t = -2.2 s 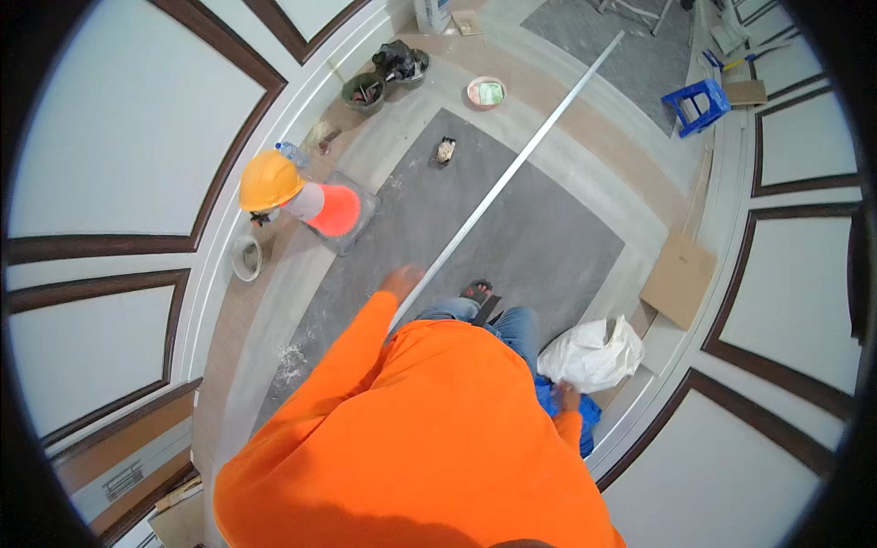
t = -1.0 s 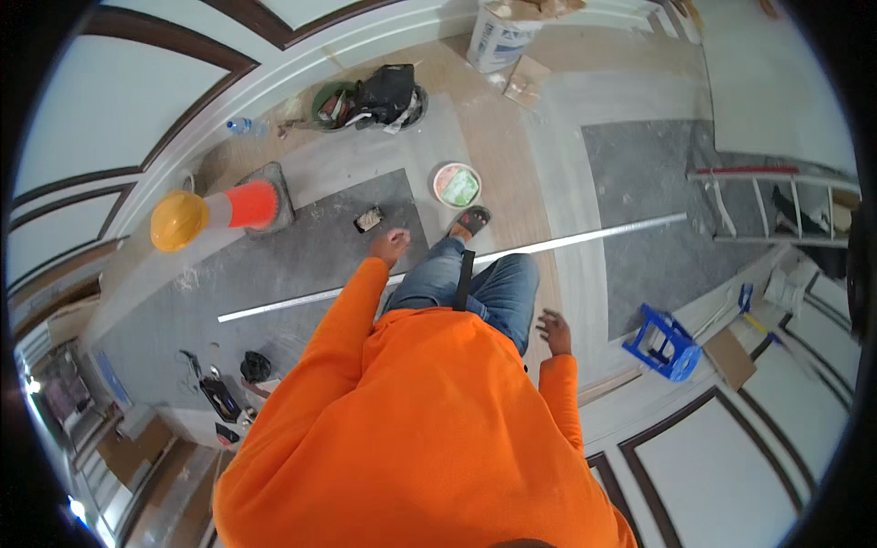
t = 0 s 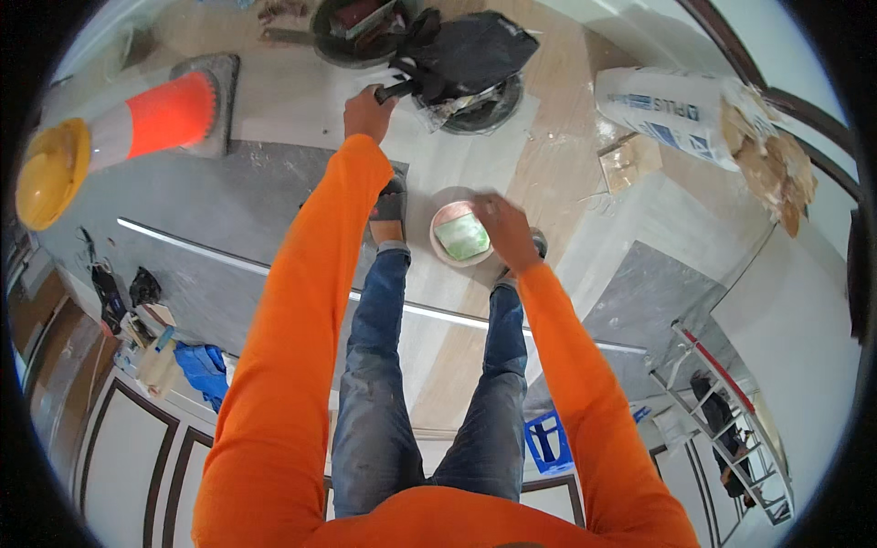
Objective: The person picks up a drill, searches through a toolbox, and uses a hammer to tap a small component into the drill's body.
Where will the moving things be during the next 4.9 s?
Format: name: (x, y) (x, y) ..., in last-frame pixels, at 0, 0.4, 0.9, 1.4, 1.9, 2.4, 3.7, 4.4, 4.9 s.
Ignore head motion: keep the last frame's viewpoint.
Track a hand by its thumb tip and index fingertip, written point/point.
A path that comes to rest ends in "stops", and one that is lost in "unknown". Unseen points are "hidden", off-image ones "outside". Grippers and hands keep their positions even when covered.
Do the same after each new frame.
claw hammer with black grip: (397, 90) (399, 106) (369, 124) (382, 144) (455, 262) (448, 451) hidden hidden hidden
left hand: (401, 101)/(373, 85) (402, 118)/(387, 110) (361, 142)/(353, 140) (366, 168)/(372, 173) (416, 356)/(419, 342) (449, 502)/(447, 473) (144, 346)/(152, 341) (51, 280)/(58, 279) (33, 264)/(43, 266)
right hand: (475, 208)/(478, 199) (448, 102)/(448, 82) (469, 81)/(476, 80) (467, 130)/(474, 123) (474, 235)/(453, 237) (458, 408)/(454, 426) unknown

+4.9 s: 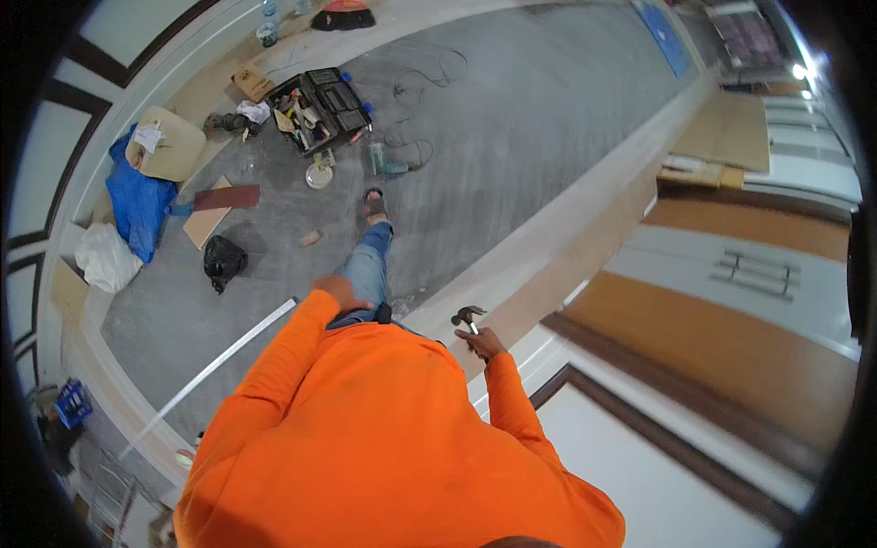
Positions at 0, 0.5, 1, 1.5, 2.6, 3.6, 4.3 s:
claw hammer with black grip: (471, 325) (524, 206) (488, 110) (386, 110) (374, 118) (374, 134) (371, 134)
white-capped screwdriver: (359, 134) (359, 134) (359, 134) (359, 134) (371, 161) (366, 153) (360, 143)
left hand: (369, 304)/(341, 299) (402, 245)/(390, 257) (507, 234)/(503, 252) (357, 146)/(351, 142) (381, 157)/(373, 161) (376, 148)/(369, 151) (373, 134)/(370, 135)
right hand: (455, 332)/(470, 347) (514, 210)/(512, 216) (485, 115)/(488, 122) (391, 114)/(389, 113) (381, 123)/(373, 119) (380, 138)/(373, 134) (376, 137)/(373, 136)

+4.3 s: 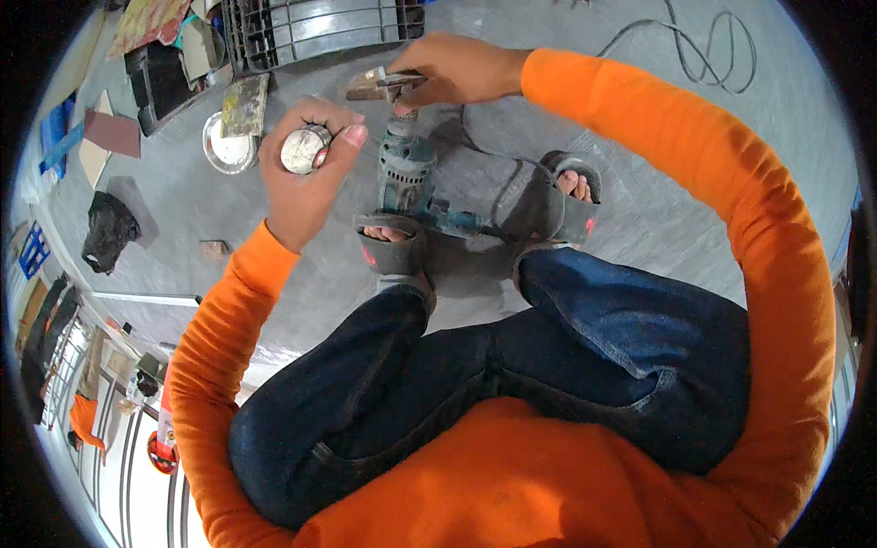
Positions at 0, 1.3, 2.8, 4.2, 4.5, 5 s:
claw hammer with black grip: (391, 86) (340, 92) (414, 149) (549, 157) hidden hidden
white-capped screwdriver: (306, 148) (320, 249) (288, 233) (373, 119) (390, 81) (386, 83)
teal corded power drill: (407, 167) (397, 154) (443, 203) (457, 158) (464, 134) (468, 136)
left hand: (362, 132)/(347, 132) (350, 237)/(334, 241) (316, 207)/(308, 215) (412, 124)/(395, 125) (421, 75)/(408, 84) (423, 81)/(397, 98)
right hand: (398, 110)/(398, 91) (357, 104)/(352, 86) (427, 191)/(408, 143) (557, 170)/(549, 142) (611, 116)/(621, 106) outside

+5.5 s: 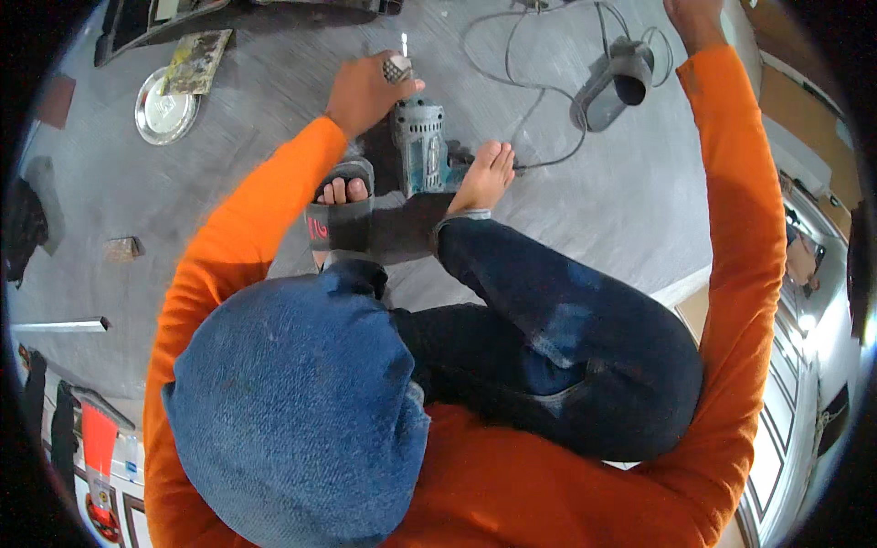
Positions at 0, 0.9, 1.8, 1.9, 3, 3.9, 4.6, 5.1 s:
claw hammer with black grip: hidden (571, 94) (564, 103) (564, 104) (551, 106) (528, 96) (535, 92) (544, 93)
white-capped screwdriver: (396, 70) (485, 5) (484, 13) (484, 16) (464, 15) (382, 52) (367, 23) (416, 7)
left hand: (429, 84)/(405, 67) (510, 29)/(498, 18) (508, 40)/(497, 28) (503, 43)/(495, 30) (494, 34)/(490, 19) (412, 69)/(372, 77) (404, 36)/(391, 40) (460, 18)/(444, 30)

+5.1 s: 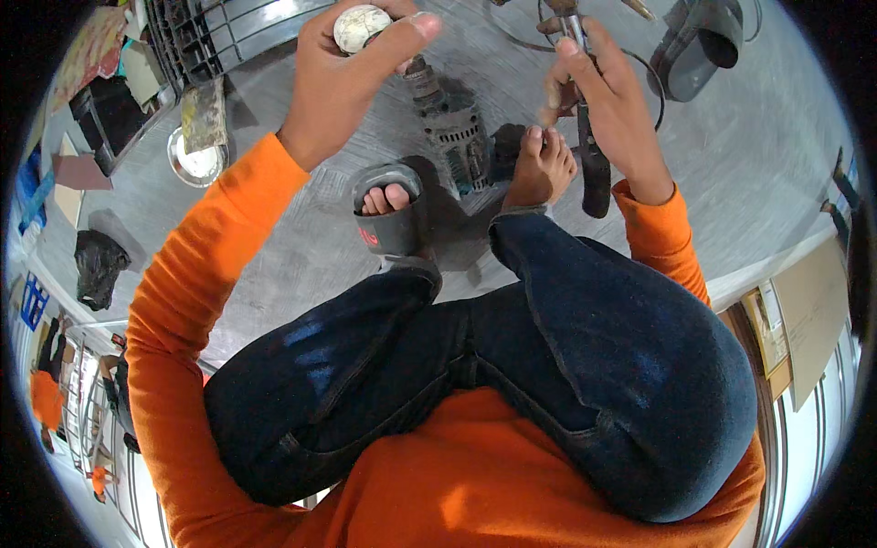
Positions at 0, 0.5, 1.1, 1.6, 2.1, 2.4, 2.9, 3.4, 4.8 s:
claw hammer with black grip: (582, 82) (587, 75) (593, 108) (605, 48) (570, 32) (566, 40) (554, 43) (564, 37) (484, 38)
white-capped screwdriver: (362, 30) (325, 35) (397, 60) (339, 51) (367, 51) (367, 37) (376, 61) (310, 39) (350, 60)
left hand: (424, 21)/(412, 41) (360, 7)/(372, 14) (451, 64)/(432, 52) (400, 45)/(375, 43) (436, 40)/(413, 42) (412, 41)/(380, 49) (422, 66)/(422, 67) (311, 30)/(358, 38) (429, 46)/(415, 20)
right hand: (564, 44)/(549, 41) (568, 53)/(556, 44) (554, 144)/(522, 57) (591, 129)/(578, 68) (566, 79)/(560, 28) (517, 75)/(560, 43) (505, 72)/(549, 52) (533, 47)/(542, 50) (510, 101)/(498, 34)

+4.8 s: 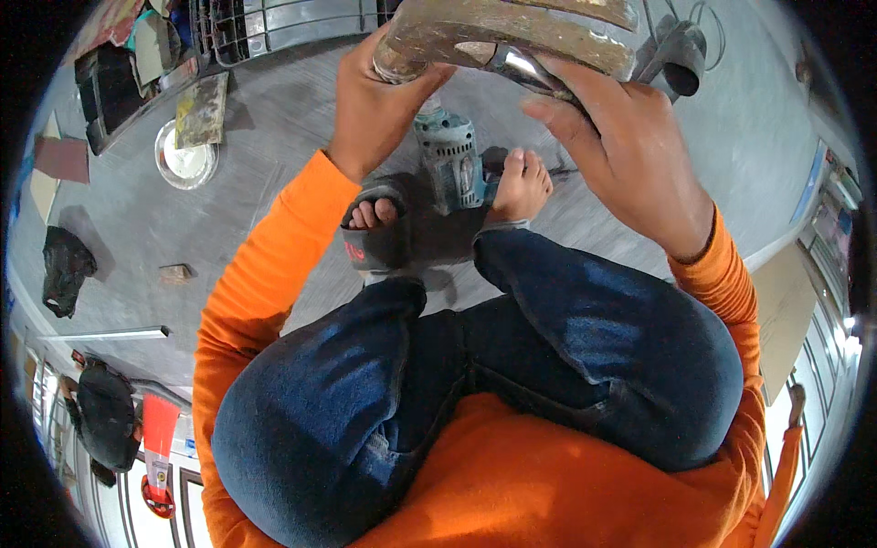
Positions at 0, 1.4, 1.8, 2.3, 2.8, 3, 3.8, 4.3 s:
claw hammer with black grip: (521, 62) (573, 65) (567, 66) (567, 64) (543, 69) (535, 54) (556, 60) (447, 43)
white-capped screwdriver: (381, 66) (384, 70) (343, 46) (371, 61) (391, 77) (374, 55) (359, 66) (388, 95)
left hand: (456, 64)/(444, 39) (422, 81)/(416, 75) (364, 40)/(379, 61) (343, 37)/(391, 55) (443, 76)/(423, 60) (435, 63)/(420, 46) (407, 66)/(383, 70) (427, 101)/(407, 116)
right hand: (536, 114)/(532, 60) (560, 85)/(554, 65) (548, 87)/(545, 65) (558, 82)/(541, 53) (531, 118)/(537, 69) (536, 115)/(528, 56) (536, 95)/(543, 67) (423, 78)/(445, 57)

